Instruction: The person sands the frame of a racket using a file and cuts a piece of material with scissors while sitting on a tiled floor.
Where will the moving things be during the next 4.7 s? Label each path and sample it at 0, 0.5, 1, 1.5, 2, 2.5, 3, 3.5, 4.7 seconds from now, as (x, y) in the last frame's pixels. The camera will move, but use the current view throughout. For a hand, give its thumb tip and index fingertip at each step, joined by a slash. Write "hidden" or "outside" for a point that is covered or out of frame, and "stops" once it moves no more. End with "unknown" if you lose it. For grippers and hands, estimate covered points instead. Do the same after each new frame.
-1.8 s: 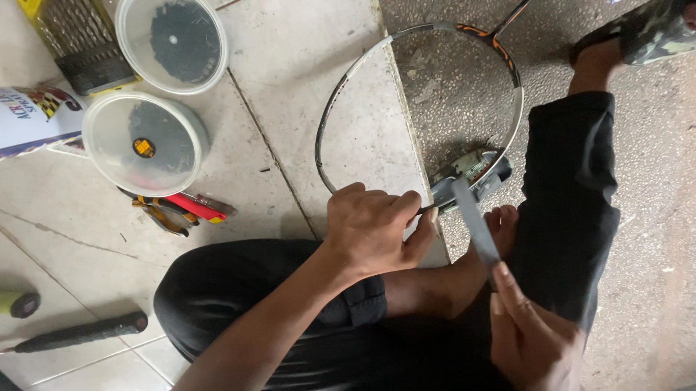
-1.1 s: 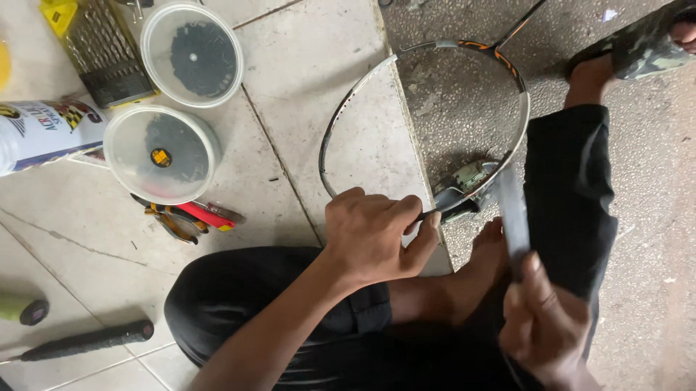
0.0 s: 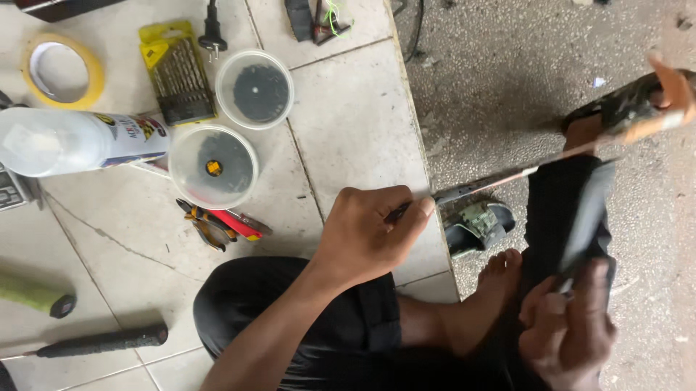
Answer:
black and orange unstrung badminton racket: (522, 174) (512, 165) (510, 161) (507, 155) (512, 158) (510, 157) (511, 160) (514, 164) (661, 244)
flat metal file with blue handle: (581, 234) (461, 229) (430, 127) (441, 218) (498, 172) (439, 211) (482, 185) (439, 210) outside
left hand: (428, 203)/(393, 237) (422, 190)/(397, 221) (407, 176)/(388, 213) (414, 183)/(387, 211) (410, 182)/(385, 213) (410, 181)/(388, 211) (413, 188)/(389, 216) (416, 190)/(396, 218) (448, 345)/(374, 336)
right hand: (550, 300)/(565, 295) (471, 281)/(473, 256) (451, 204)/(444, 164) (459, 264)/(453, 237) (480, 237)/(502, 206) (454, 257)/(452, 230) (481, 252)/(491, 215) (456, 257)/(450, 232) (607, 260)/(655, 292)

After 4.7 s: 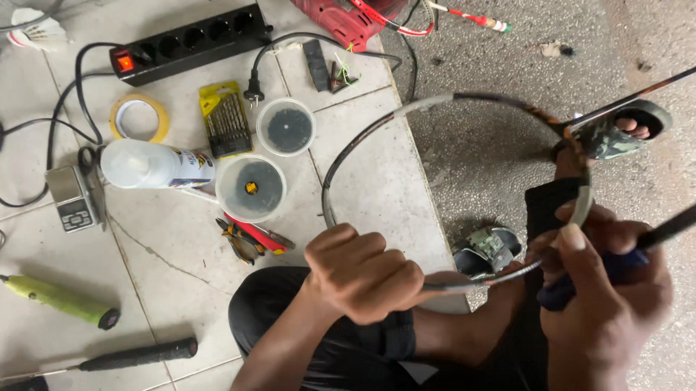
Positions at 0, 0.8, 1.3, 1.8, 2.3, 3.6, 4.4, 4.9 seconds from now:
black and orange unstrung badminton racket: (583, 202) (615, 211) (602, 197) (544, 172) (468, 109) (465, 105) (463, 100) (461, 100)
flat metal file with blue handle: (658, 236) (654, 265) (643, 243) (594, 186) (483, 198) (409, 169) (414, 175) (412, 175)
left hand: (440, 280)/(386, 288) (447, 256)/(407, 252) (471, 277)/(398, 243) (359, 162)/(356, 132) (376, 148)/(355, 177) (397, 167)/(376, 190) (405, 168)/(376, 191) (405, 165)/(375, 189)
right hand: (565, 232)/(605, 253) (580, 231)/(619, 262) (570, 220)/(606, 247) (515, 179)/(545, 201) (477, 223)/(488, 225) (434, 203)/(430, 207) (441, 211)/(422, 185) (442, 211)/(423, 185)

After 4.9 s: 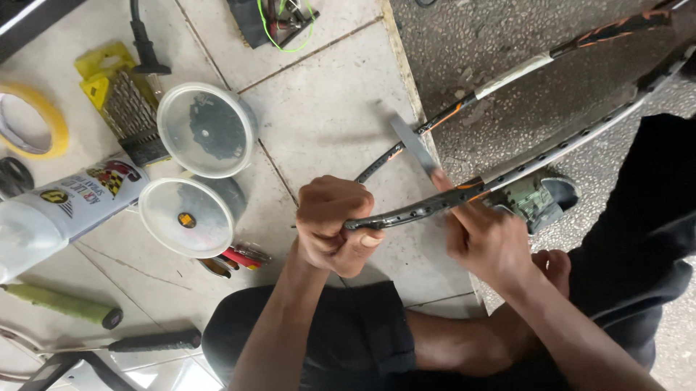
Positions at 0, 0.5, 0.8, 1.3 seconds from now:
flat metal file with blue handle: (424, 159) (414, 141) (419, 140) (421, 157)
right hand: (465, 213)/(437, 180) (459, 203)/(429, 167) (460, 202)/(431, 169) (458, 214)/(430, 190)

